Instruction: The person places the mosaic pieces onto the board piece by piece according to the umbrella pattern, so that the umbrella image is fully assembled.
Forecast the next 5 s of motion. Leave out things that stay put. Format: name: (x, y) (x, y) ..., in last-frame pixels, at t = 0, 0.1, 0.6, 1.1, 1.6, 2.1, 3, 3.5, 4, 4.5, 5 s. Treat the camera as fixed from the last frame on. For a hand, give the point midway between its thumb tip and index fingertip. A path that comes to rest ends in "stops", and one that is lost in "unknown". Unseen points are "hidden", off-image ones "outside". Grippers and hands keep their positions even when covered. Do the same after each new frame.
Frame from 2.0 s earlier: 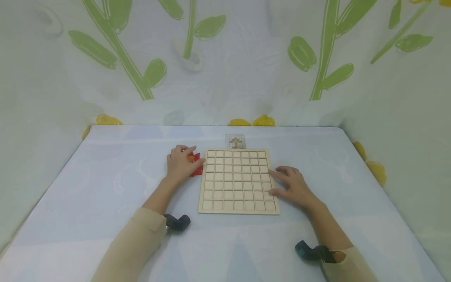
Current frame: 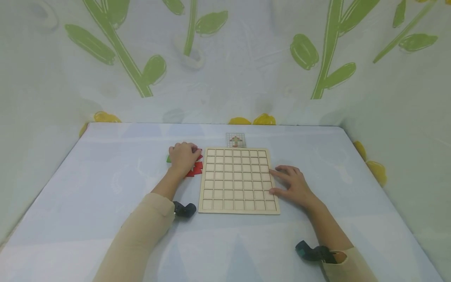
red triangle mosaic piece: (199, 150) (200, 148) (210, 147) (222, 153) (234, 159) (238, 161) stops
left hand: (196, 149) (197, 148) (208, 147) (221, 153) (234, 158) (237, 159) (237, 160) (233, 160) (217, 156) (199, 153) (195, 156)

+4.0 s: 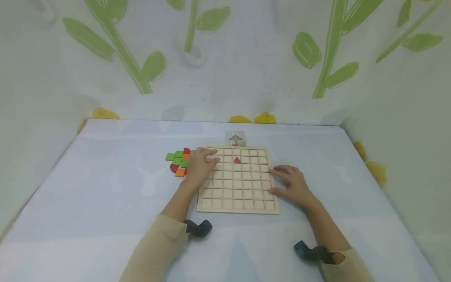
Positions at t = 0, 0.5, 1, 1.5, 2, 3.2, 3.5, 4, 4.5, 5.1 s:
red quarter-circle mosaic piece: (197, 155) (197, 155) (198, 155) (197, 155) (197, 154) (212, 156) (215, 159) (222, 164) (228, 166) (229, 166)
left hand: (217, 155) (199, 152) (195, 154) (194, 155) (195, 152) (213, 157) (216, 159) (222, 166) stops

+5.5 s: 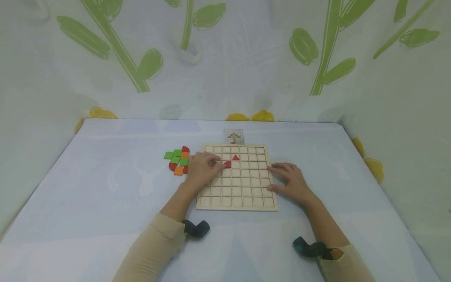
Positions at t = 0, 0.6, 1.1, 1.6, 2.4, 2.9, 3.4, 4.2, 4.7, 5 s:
red quarter-circle mosaic piece: (185, 150) (185, 150) (185, 150) (185, 149) (192, 149) (195, 150) (202, 154) (220, 158) (233, 162) (238, 163)
left hand: (220, 162) (203, 156) (187, 153) (184, 148) (189, 148) (192, 150) (199, 153) (218, 158) (233, 163) (237, 164)

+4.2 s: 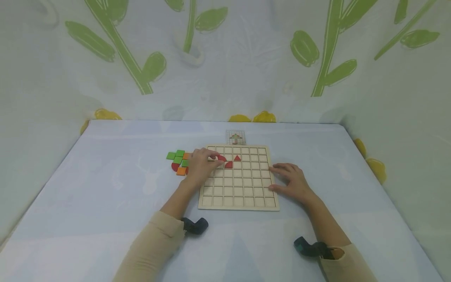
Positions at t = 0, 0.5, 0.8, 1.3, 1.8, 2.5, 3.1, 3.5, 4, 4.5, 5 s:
red quarter-circle mosaic piece: (222, 158) (235, 162) (240, 164) (245, 165) stops
left hand: (220, 159) (235, 163) (239, 164) (245, 165) (246, 164) (240, 163) (228, 164) (215, 167) (201, 166) (199, 160) (196, 158)

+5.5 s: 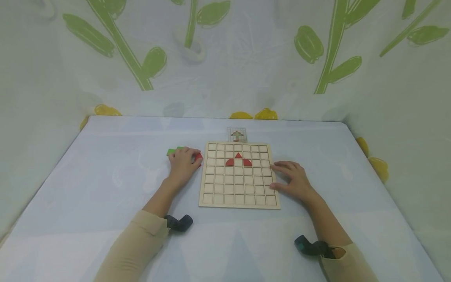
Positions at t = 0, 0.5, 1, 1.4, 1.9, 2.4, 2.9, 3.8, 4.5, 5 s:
red quarter-circle mosaic piece: (199, 156) (206, 157) (213, 162) (217, 169) stops
left hand: (199, 156) (206, 157) (214, 163) (218, 169) (220, 169) (221, 170) (215, 171) (196, 166) stops

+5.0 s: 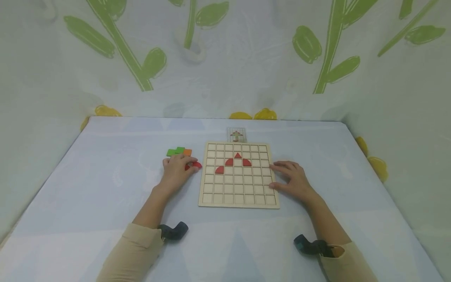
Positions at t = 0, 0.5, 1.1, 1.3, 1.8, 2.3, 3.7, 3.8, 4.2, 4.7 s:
red quarter-circle mosaic piece: (197, 165) (207, 165) (225, 166) (230, 167) (245, 167) (256, 169) stops
left hand: (196, 165) (205, 166) (225, 166) (231, 167) (245, 168) (256, 169) (252, 169) (251, 170) (244, 169) (232, 167)

